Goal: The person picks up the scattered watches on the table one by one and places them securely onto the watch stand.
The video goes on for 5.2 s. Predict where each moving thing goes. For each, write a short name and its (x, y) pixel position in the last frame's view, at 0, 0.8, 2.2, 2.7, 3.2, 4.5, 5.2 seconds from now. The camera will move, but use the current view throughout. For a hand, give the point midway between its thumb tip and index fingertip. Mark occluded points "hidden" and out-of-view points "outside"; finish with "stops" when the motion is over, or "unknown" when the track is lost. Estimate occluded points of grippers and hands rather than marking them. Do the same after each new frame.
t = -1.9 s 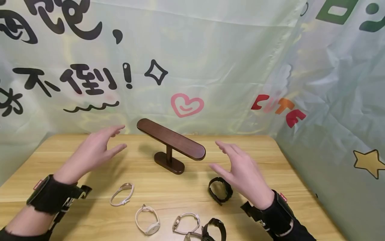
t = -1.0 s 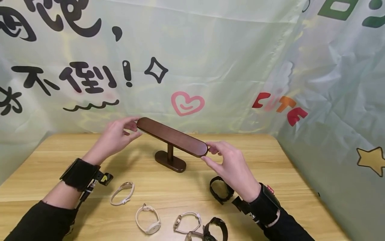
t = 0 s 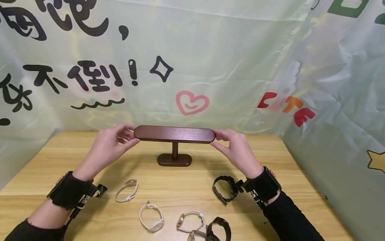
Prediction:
black sports watch: (226, 189) (226, 189) (225, 189) (221, 185) (206, 181) (180, 177) (177, 177)
left hand: (140, 136) (138, 136) (159, 160) (163, 164) (170, 169) (180, 178) (180, 179)
right hand: (216, 139) (220, 147) (232, 190) (228, 186) (213, 181) (189, 176) (186, 176)

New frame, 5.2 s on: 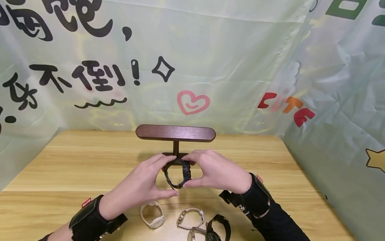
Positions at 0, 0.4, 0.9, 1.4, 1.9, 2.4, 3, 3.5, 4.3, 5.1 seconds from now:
black sports watch: (178, 173) (176, 172) (175, 168) (172, 161) (169, 157) (168, 157) (169, 155) (170, 152) (173, 148) (179, 155)
left hand: (180, 176) (179, 175) (178, 171) (173, 164) (169, 159) (169, 160) (169, 161) (163, 156) (162, 154) (174, 163)
right hand: (186, 174) (183, 172) (180, 169) (184, 164) (181, 172) (177, 174) (179, 173) (184, 165) (186, 160) (189, 154)

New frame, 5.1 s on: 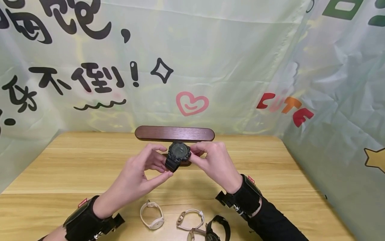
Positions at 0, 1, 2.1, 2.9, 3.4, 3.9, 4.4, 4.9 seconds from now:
black sports watch: (178, 155) (179, 159) (177, 158) (150, 133) (131, 124) (130, 129) (139, 132) (141, 133)
left hand: (173, 164) (175, 176) (175, 175) (149, 150) (131, 138) (131, 142) (138, 146) (139, 143)
right hand: (187, 155) (189, 151) (187, 148) (203, 137) (208, 137) stops

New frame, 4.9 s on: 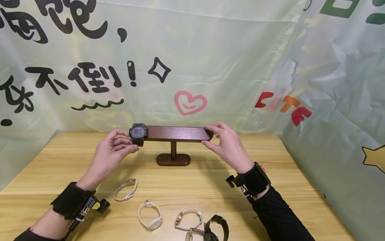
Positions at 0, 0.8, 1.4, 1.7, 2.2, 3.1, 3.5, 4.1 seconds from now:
black sports watch: (138, 133) (143, 134) (153, 134) (156, 134) (162, 135) (166, 135) stops
left hand: (136, 143) (141, 140) (150, 140) (154, 141) (160, 142) (164, 142) (162, 142) (160, 148)

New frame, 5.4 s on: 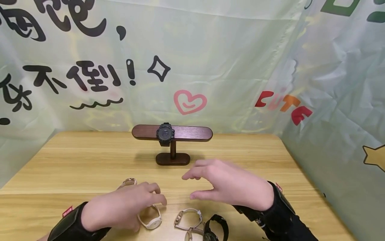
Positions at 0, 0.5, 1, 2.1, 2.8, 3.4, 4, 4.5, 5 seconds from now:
white round-faced watch: (151, 218) (152, 220) (153, 220) (159, 211) (164, 184) (163, 169) (165, 168) (166, 165) (174, 156)
left hand: (151, 219) (150, 222) (155, 222) (161, 215) (169, 188) (168, 172) (170, 170) (171, 168) (165, 159)
right hand: (190, 191) (188, 194) (188, 194) (189, 191) (189, 187) (177, 180) (171, 179) (172, 176) (180, 166)

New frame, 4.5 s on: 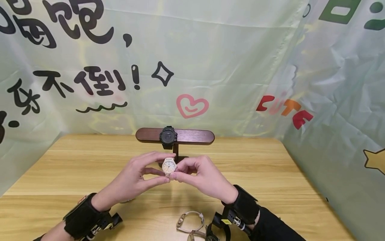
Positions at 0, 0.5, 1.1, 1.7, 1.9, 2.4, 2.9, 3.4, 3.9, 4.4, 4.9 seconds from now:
white round-faced watch: (169, 167) (177, 158) (198, 138) (212, 132) (217, 132) (222, 131) (217, 135) (212, 136) stops
left hand: (174, 169) (168, 161) (146, 142) stops
right hand: (175, 177) (183, 168) (203, 148) (217, 140) (222, 140) (226, 140) (222, 143) (217, 144) (216, 143) (217, 140) (217, 139)

